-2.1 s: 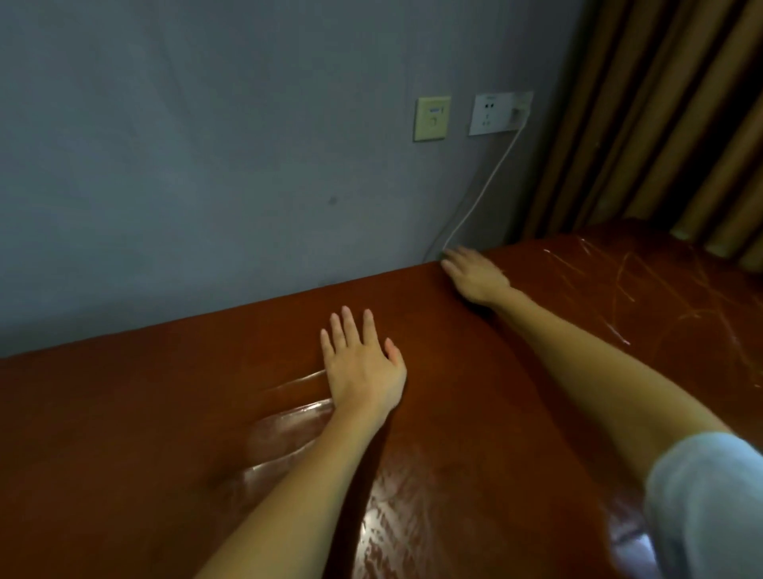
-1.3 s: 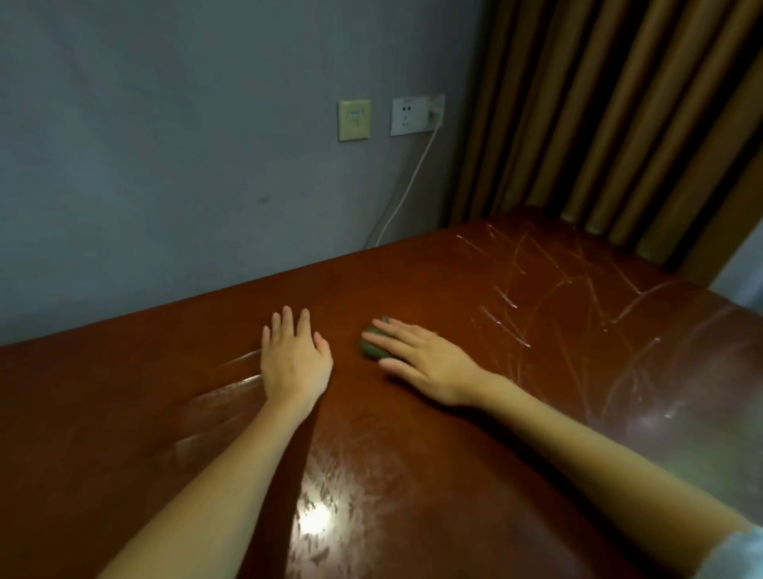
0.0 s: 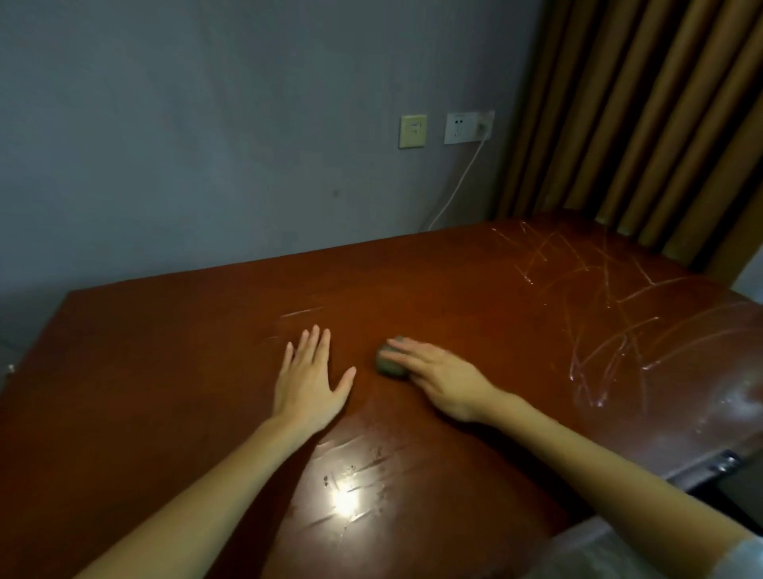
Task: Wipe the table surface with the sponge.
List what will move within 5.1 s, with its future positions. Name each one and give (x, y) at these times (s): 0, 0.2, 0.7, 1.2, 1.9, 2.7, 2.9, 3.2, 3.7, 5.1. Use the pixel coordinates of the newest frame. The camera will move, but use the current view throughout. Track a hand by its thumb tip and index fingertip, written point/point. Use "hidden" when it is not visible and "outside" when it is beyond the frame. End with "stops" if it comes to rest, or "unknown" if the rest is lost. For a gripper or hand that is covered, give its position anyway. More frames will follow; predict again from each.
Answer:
dark green sponge: (393, 359) (446, 304) (448, 444) (451, 502) (625, 431) (581, 345) (510, 390) (608, 382) (567, 425) (558, 323)
left hand: (351, 362)/(324, 323) (335, 357)/(318, 325) (318, 366)/(317, 334) (345, 411)/(344, 374) (473, 384)/(474, 351) (479, 369)/(476, 336) (479, 369)/(476, 337) (479, 370)/(477, 338) (469, 369)/(470, 334) (403, 297)/(391, 275)
right hand: (411, 367)/(384, 344) (456, 310)/(442, 288) (467, 476)/(433, 426) (464, 522)/(433, 470) (647, 449)/(627, 403) (583, 354)/(579, 326) (521, 404)/(501, 370) (625, 392)/(604, 359) (591, 440)/(557, 401) (582, 335)/(555, 305)

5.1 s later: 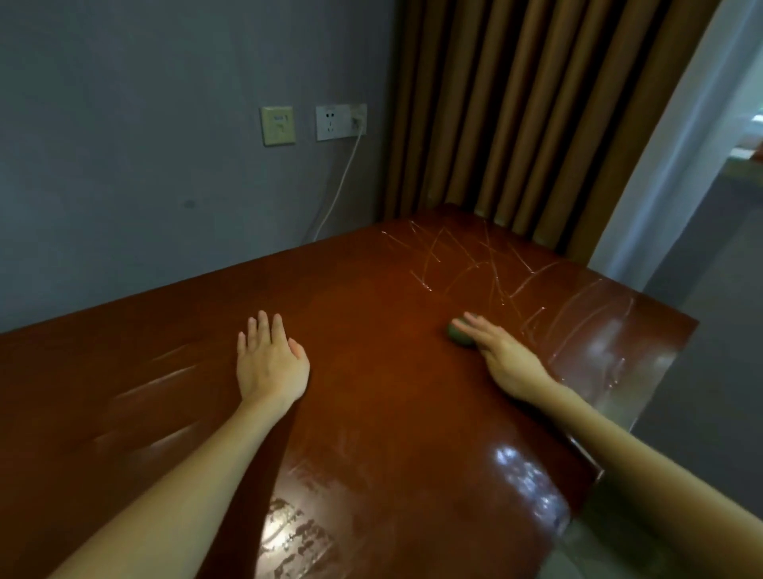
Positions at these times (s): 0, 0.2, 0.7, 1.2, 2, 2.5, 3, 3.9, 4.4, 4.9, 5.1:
dark green sponge: (463, 333) (432, 286) (430, 292) (352, 335) (385, 275) (329, 269) (311, 242) (487, 484) (578, 355) (638, 330) (623, 321)
left hand: (291, 334)/(272, 307) (293, 331)/(272, 305) (294, 323)/(274, 298) (292, 321)/(276, 297) (273, 292)/(259, 270) (274, 291)/(260, 268) (273, 291)/(259, 268) (333, 375)/(319, 344) (486, 399)/(477, 359) (511, 373)/(494, 337) (514, 373)/(495, 336)
right hand: (486, 342)/(457, 315) (448, 300)/(432, 271) (447, 301)/(428, 277) (376, 339)/(341, 322) (403, 281)/(380, 262) (346, 273)/(323, 258) (316, 245)/(310, 234) (513, 503)/(465, 472) (589, 363)/(570, 340) (652, 338)/(634, 319) (634, 328)/(620, 308)

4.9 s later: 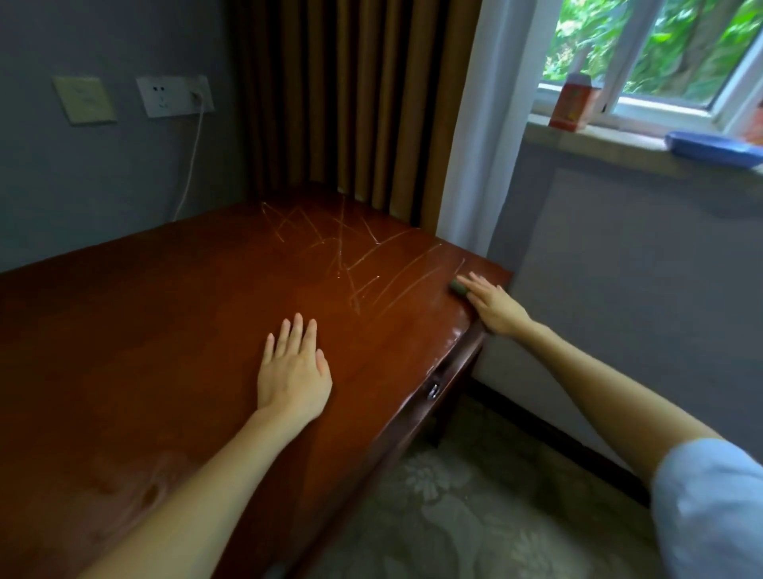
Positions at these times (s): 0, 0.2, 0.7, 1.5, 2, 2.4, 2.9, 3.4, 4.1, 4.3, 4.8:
dark green sponge: (460, 286) (448, 280) (399, 333) (399, 334) (393, 272) (422, 338) (384, 402) (356, 280) (410, 231) (342, 254) (392, 239)
left hand: (324, 344)/(312, 310) (326, 343)/(312, 309) (321, 339)/(312, 306) (318, 341)/(312, 311) (318, 340)/(307, 309) (318, 342)/(306, 313) (318, 345)/(306, 316) (303, 312)/(294, 287) (269, 269)/(253, 248) stops
right hand: (469, 292)/(458, 277) (454, 285)/(447, 268) (412, 338)/(390, 315) (413, 338)/(387, 318) (405, 278)/(388, 259) (453, 342)/(409, 333) (412, 403)/(365, 400) (362, 285)/(351, 272) (409, 230)/(414, 221) (350, 258)/(341, 243) (395, 241)/(395, 227)

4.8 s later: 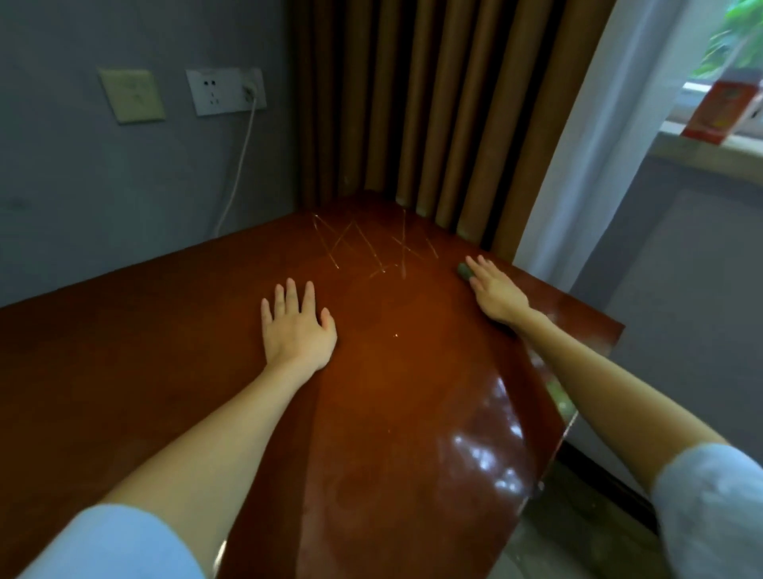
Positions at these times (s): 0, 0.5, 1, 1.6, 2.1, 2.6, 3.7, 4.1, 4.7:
dark green sponge: (466, 271) (418, 328) (378, 267) (390, 229) (420, 238) (348, 263) (349, 190) (276, 234) (344, 350)
left hand: (324, 306)/(307, 278) (325, 306)/(307, 277) (320, 289)/(311, 262) (287, 264)/(274, 240) (288, 262)/(275, 239) (285, 257)/(273, 235) (277, 252)/(255, 230) (256, 258)/(230, 225) (273, 331)/(272, 293)
right hand: (471, 275)/(470, 255) (433, 333)/(411, 307) (388, 272)/(380, 251) (395, 233)/(393, 216) (426, 242)/(420, 225) (360, 265)/(340, 246) (349, 199)/(351, 186) (289, 240)/(267, 229) (352, 355)/(327, 354)

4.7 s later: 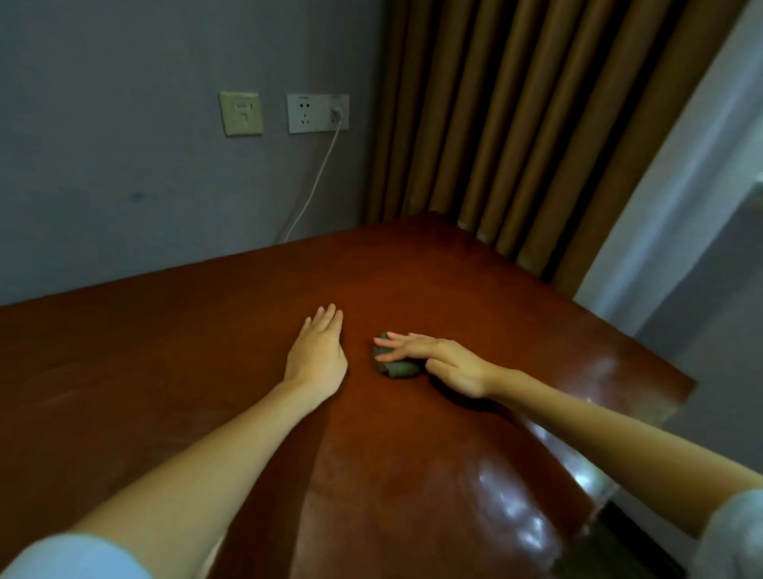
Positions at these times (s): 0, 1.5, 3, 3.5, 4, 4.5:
dark green sponge: (398, 357) (579, 395) (481, 396) (616, 364) (588, 366) outside
left hand: (334, 330)/(337, 296) (382, 392)/(391, 357) (281, 450)/(278, 401) (316, 387)/(305, 349) (319, 390)/(308, 353) (182, 552)/(214, 484)
right hand: (407, 362)/(380, 359) (590, 400)/(582, 368) (482, 411)/(477, 372) (621, 374)/(614, 348) (595, 373)/(590, 348) outside/(222, 540)

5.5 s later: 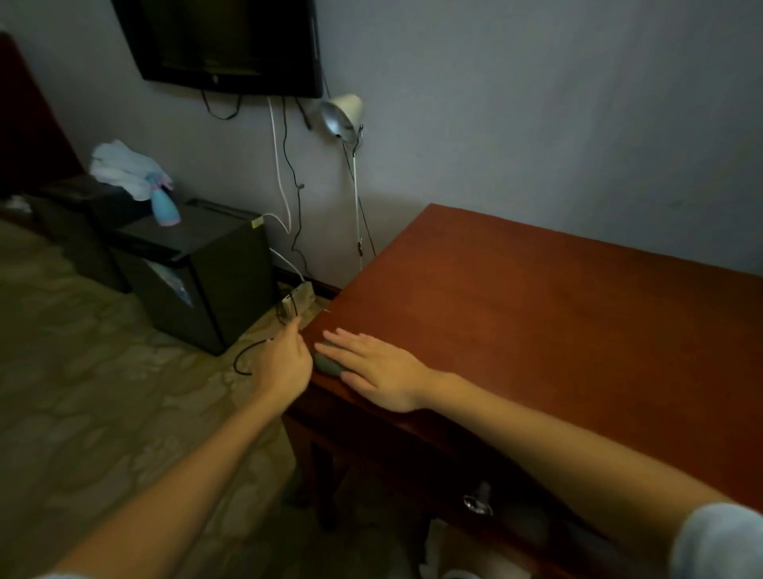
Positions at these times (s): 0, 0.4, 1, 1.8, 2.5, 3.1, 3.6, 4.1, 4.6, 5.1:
dark green sponge: (330, 361) (348, 298) (446, 387) outside outside outside outside outside outside outside
left hand: (297, 333)/(296, 313) (291, 337)/(285, 306) (412, 341)/(418, 314) outside outside outside outside outside outside outside
right hand: (342, 369)/(319, 339) (349, 305)/(346, 278) (453, 401)/(446, 360) outside outside outside outside outside outside outside

